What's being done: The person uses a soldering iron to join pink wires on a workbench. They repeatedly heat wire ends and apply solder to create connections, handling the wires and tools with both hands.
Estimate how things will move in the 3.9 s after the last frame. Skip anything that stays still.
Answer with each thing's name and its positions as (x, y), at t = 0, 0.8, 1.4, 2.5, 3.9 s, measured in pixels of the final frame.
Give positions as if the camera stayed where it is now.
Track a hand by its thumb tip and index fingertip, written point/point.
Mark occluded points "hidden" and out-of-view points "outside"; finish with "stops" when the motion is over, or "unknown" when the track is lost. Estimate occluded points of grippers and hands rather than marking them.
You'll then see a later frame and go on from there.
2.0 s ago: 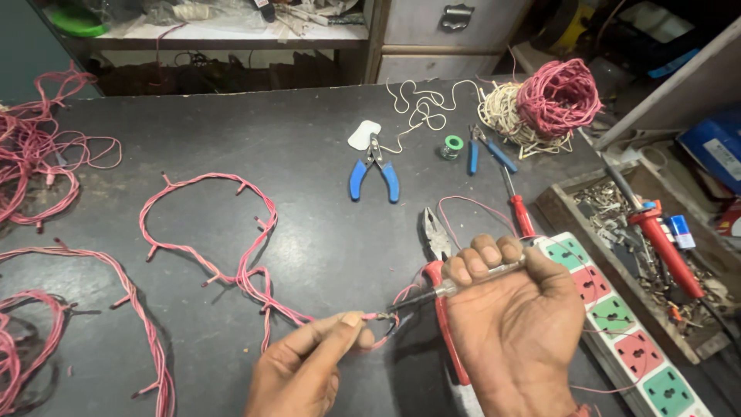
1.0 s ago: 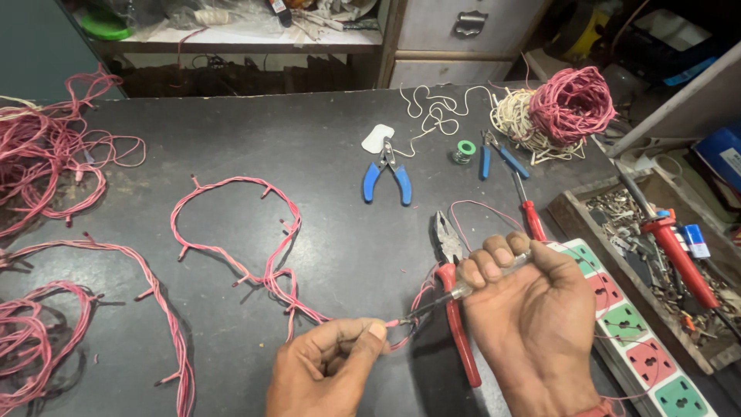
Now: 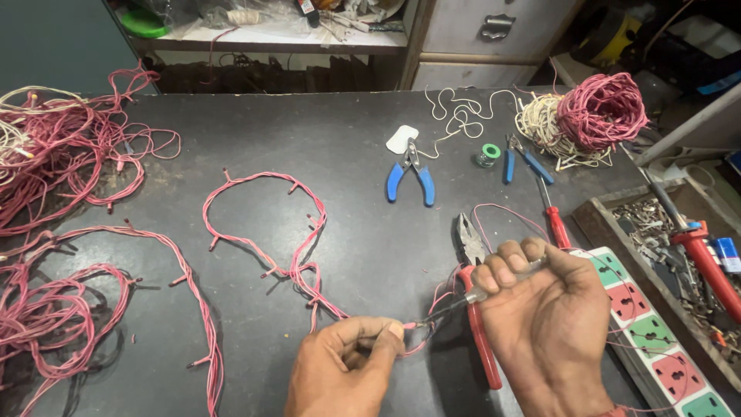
clear-handled tester screwdriver: (477, 294) (480, 292) (484, 291) (504, 285) (449, 330)
left hand: (398, 330)/(401, 329) (396, 327)/(398, 331) (397, 314)/(409, 322) (379, 305)/(385, 327) (372, 331)/(366, 314)
right hand: (550, 246)/(539, 257) (547, 243)/(541, 250) (549, 253)/(540, 252) (587, 236)/(578, 243) (425, 353)/(428, 337)

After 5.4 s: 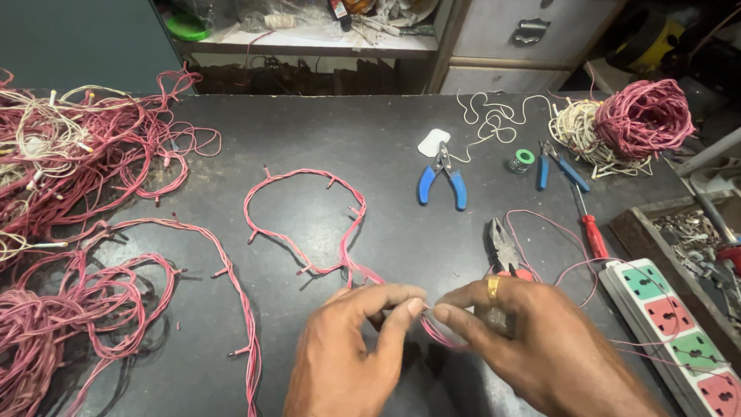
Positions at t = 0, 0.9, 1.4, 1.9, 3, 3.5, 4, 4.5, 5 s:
clear-handled tester screwdriver: (496, 319) (501, 304) (562, 287) (541, 283) (507, 286) (506, 289) (494, 306) (476, 320) (470, 319)
left hand: (411, 308)/(414, 293) (412, 302)/(418, 307) (422, 310)/(422, 312) (430, 309)/(426, 310) (411, 326)/(406, 327) (410, 328)/(404, 325) (404, 338)/(389, 337) (407, 335)/(385, 332) (400, 339)/(403, 319)
right hand: (449, 324)/(452, 319) (443, 310)/(442, 301) (708, 236)/(675, 269) (666, 241)/(639, 256) (600, 237)/(574, 242) (610, 238)/(582, 246) (584, 267)/(542, 284) (564, 283)/(523, 311) (555, 288)/(518, 311)

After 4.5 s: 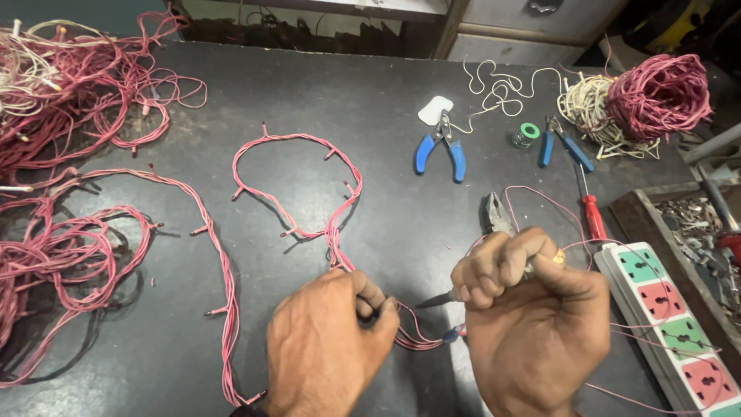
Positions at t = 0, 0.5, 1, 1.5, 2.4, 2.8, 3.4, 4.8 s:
clear-handled tester screwdriver: (469, 291) (462, 289) (456, 287) (449, 293) (451, 287) (462, 275) stops
left hand: (395, 305)/(373, 301) (388, 309)/(392, 288) (386, 308)/(390, 290) (389, 311)/(390, 292) (388, 313)/(391, 297) (391, 304)/(388, 289) stops
right hand: (564, 256)/(518, 283) (553, 261)/(513, 284) (543, 262)/(505, 284) (537, 259)/(493, 289) (533, 256)/(495, 278) (553, 233)/(516, 252) (557, 235)/(523, 252) (548, 237)/(515, 257)

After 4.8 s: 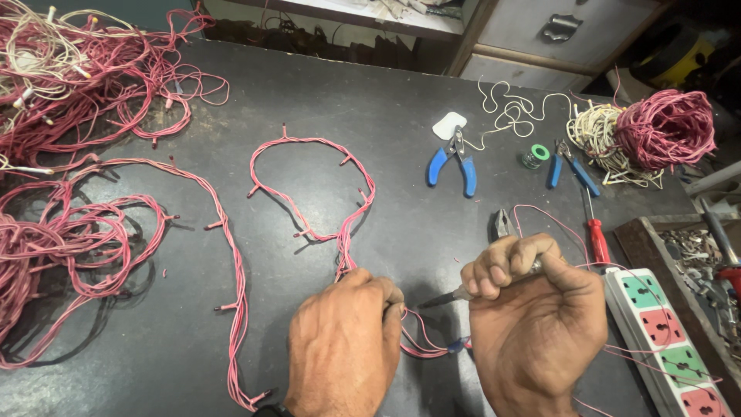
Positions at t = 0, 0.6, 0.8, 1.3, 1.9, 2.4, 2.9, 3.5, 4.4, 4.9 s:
clear-handled tester screwdriver: (472, 290) (473, 290) (473, 290) (472, 290) (473, 290) (476, 287) (476, 286) (475, 286) (524, 270) (539, 265)
pink string of lights: (344, 234) (345, 234) (345, 234) (344, 234) (345, 234) (346, 233) (347, 231) (346, 231) (360, 220) (368, 205)
left hand: (399, 311)/(395, 297) (399, 311)/(395, 298) (400, 311)/(396, 297) (400, 311)/(396, 298) (400, 311)/(396, 298) (402, 311)/(397, 293) (371, 275)/(366, 254) (372, 294)/(373, 283) (363, 271)/(360, 258) (329, 284)/(317, 233)
right hand: (561, 255)/(528, 272) (561, 253)/(527, 272) (562, 254)/(529, 273) (561, 253)/(528, 273) (554, 253)/(521, 272) (558, 251)/(523, 268) (555, 256)/(520, 271) (555, 255)/(522, 269) (626, 240)/(589, 258) (642, 238)/(605, 253)

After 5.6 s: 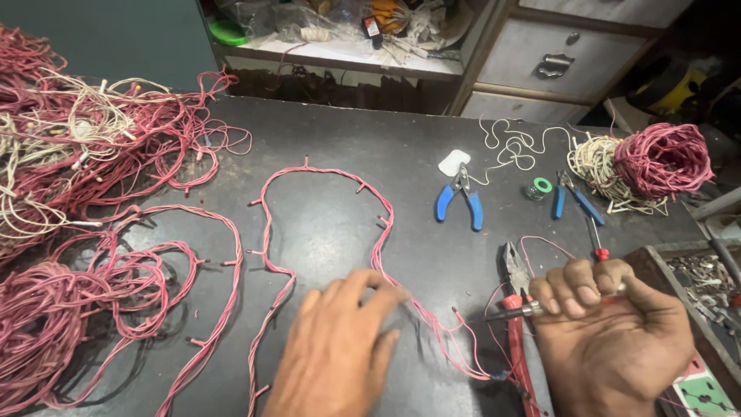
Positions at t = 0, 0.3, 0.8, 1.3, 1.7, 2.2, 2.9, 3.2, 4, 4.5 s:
clear-handled tester screwdriver: (544, 305) (547, 313) (553, 309) (587, 307) (486, 324) (463, 344) (452, 351) (454, 357) (517, 299) (462, 336)
pink string of lights: (377, 253) (377, 252) (376, 267) (369, 268) (371, 278) (379, 281) (369, 278) (369, 283) stops
left hand: (393, 338)/(401, 291) (382, 335)/(397, 270) (361, 332)/(369, 320) (359, 335)/(360, 332) (356, 337)/(361, 334) (383, 344)/(369, 336) (399, 367)/(388, 327) (391, 346)/(385, 337) (394, 351)/(386, 335) (394, 352)/(386, 331)
right hand: (641, 279)/(614, 292) (646, 278)/(625, 292) (650, 280)/(634, 290) (703, 252)/(666, 288) (427, 330)/(428, 297) (432, 340)/(425, 317) (425, 355)/(423, 346) (429, 369)/(426, 358) (535, 283)/(483, 268) (537, 309)/(494, 320)

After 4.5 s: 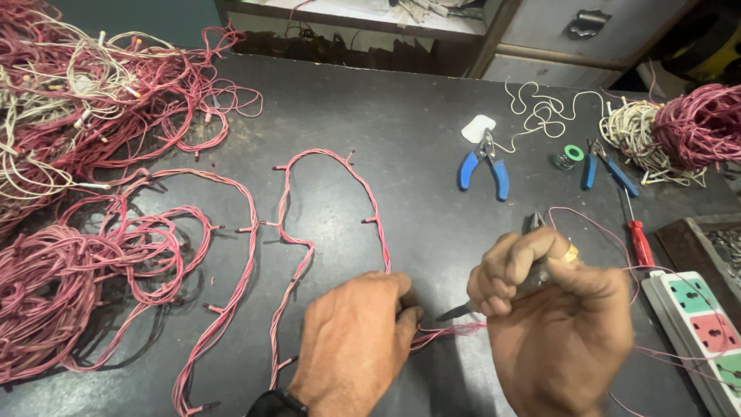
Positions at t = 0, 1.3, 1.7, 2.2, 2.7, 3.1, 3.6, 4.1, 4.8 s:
clear-handled tester screwdriver: (492, 298) (482, 303) (482, 304) (481, 302) (478, 303) (481, 304) (479, 304) (476, 305) (467, 295)
right hand: (576, 268)/(527, 281) (558, 271)/(511, 285) (558, 270)/(513, 283) (555, 266)/(509, 282) (551, 268)/(504, 284) (558, 268)/(513, 281) (557, 267)/(513, 283) (551, 270)/(507, 284) (532, 251)/(492, 257)

